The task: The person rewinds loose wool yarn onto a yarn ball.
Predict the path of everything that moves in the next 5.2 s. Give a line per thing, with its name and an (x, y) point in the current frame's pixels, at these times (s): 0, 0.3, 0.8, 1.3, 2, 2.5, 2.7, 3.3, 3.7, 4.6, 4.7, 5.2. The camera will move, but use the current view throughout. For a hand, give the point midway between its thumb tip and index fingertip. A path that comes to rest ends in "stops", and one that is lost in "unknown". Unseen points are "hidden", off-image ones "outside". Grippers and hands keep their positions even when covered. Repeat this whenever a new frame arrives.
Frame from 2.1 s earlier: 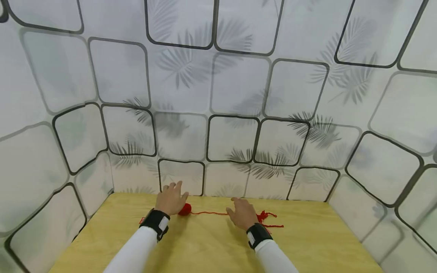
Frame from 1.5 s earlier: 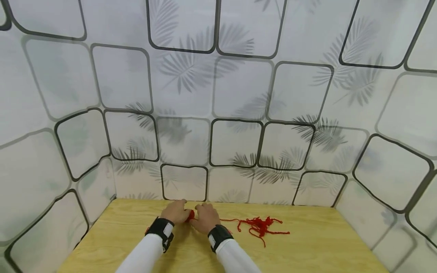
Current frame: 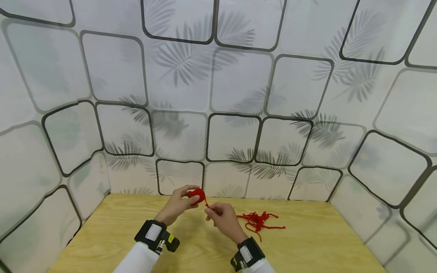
red yarn ball: (197, 196) (196, 193) (195, 195) (197, 196) (209, 214) (217, 218) (216, 208) (209, 193) (210, 202) (219, 216) (218, 213) (215, 195)
left hand: (199, 192) (198, 190) (197, 191) (198, 194) (211, 211) (217, 215) (215, 207) (208, 192) (211, 200) (219, 215) (218, 211) (213, 194)
right hand: (205, 210) (208, 214) (218, 209) (218, 209) (221, 192) (223, 188) (221, 195) (212, 215) (218, 209) (223, 195) (222, 198) (216, 209)

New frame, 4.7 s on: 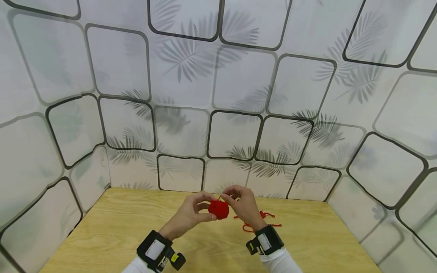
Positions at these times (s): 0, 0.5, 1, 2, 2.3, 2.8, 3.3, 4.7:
red yarn ball: (218, 209) (216, 191) (215, 189) (221, 203) (219, 191) (215, 178) (215, 187) (216, 188)
loose red yarn: (251, 224) (257, 219) (258, 219) (223, 227) (223, 227) (226, 227) (233, 232) (232, 233)
left hand: (218, 207) (213, 190) (215, 188) (219, 201) (216, 189) (213, 177) (215, 185) (214, 186)
right hand: (222, 195) (216, 205) (217, 203) (221, 187) (222, 192) (223, 195) (224, 189) (217, 202)

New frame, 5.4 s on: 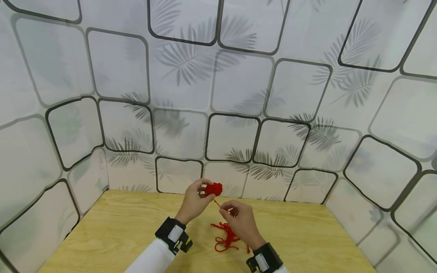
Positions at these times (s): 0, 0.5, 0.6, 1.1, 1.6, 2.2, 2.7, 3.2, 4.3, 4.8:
red yarn ball: (214, 190) (214, 200) (215, 202) (218, 210) (214, 194) (210, 194) (216, 211) (217, 202) (208, 197) (217, 207)
loose red yarn: (229, 236) (230, 236) (231, 236) (230, 236) (229, 236) (231, 244) (235, 243) (233, 244) stops
left hand: (214, 189) (216, 200) (216, 203) (217, 208) (212, 194) (209, 194) (215, 210) (214, 201) (210, 196) (216, 203)
right hand: (220, 208) (221, 193) (221, 189) (219, 188) (215, 203) (219, 206) (220, 189) (218, 193) (215, 200) (219, 193)

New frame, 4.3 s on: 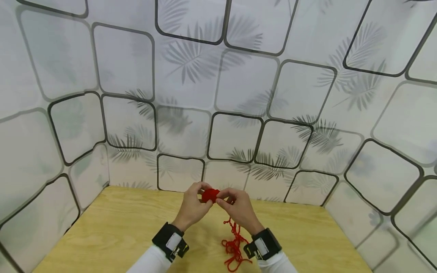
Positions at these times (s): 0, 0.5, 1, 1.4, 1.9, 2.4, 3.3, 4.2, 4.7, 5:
red yarn ball: (210, 196) (219, 206) (210, 191) (216, 205) (210, 189) (209, 198) (208, 199) (213, 212) (211, 218) (208, 194)
left hand: (212, 195) (218, 202) (209, 189) (215, 202) (207, 188) (208, 197) (205, 197) (212, 209) (208, 212) (203, 192)

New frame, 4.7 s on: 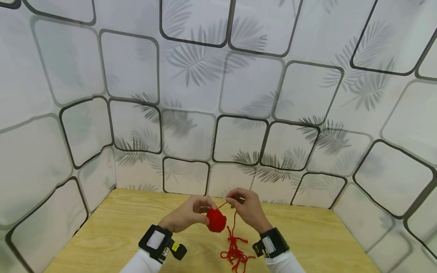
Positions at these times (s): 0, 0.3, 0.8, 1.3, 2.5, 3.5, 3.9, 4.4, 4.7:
red yarn ball: (216, 221) (213, 197) (207, 191) (217, 223) (212, 202) (218, 219) (217, 196) (216, 198) (214, 208)
loose red yarn: (235, 253) (234, 252) (235, 254) (236, 252) (233, 255) (231, 251) (230, 253) (234, 252) (235, 231)
left hand: (214, 215) (208, 194) (207, 190) (216, 219) (211, 200) (214, 213) (213, 194) (213, 195) (213, 205)
right hand: (226, 198) (221, 207) (221, 216) (229, 200) (221, 217) (221, 208) (216, 215) (224, 211) (225, 197)

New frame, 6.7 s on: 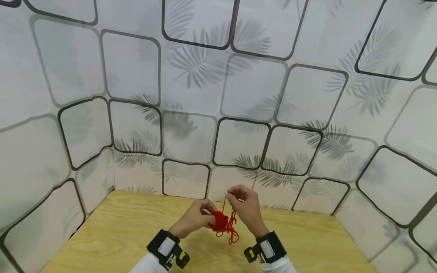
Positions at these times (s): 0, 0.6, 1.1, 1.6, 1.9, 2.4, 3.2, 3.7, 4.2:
red yarn ball: (218, 221) (216, 199) (213, 200) (218, 211) (213, 194) (216, 212) (212, 195) (219, 215) (215, 197)
loose red yarn: (231, 227) (224, 236) (226, 234) (230, 228) (226, 233) (230, 228) (223, 237) (232, 218) (224, 229)
left hand: (217, 216) (211, 196) (212, 198) (215, 205) (209, 192) (214, 207) (209, 194) (217, 209) (210, 194)
right hand: (226, 194) (219, 206) (217, 203) (222, 198) (218, 205) (221, 195) (216, 209) (222, 194) (218, 204)

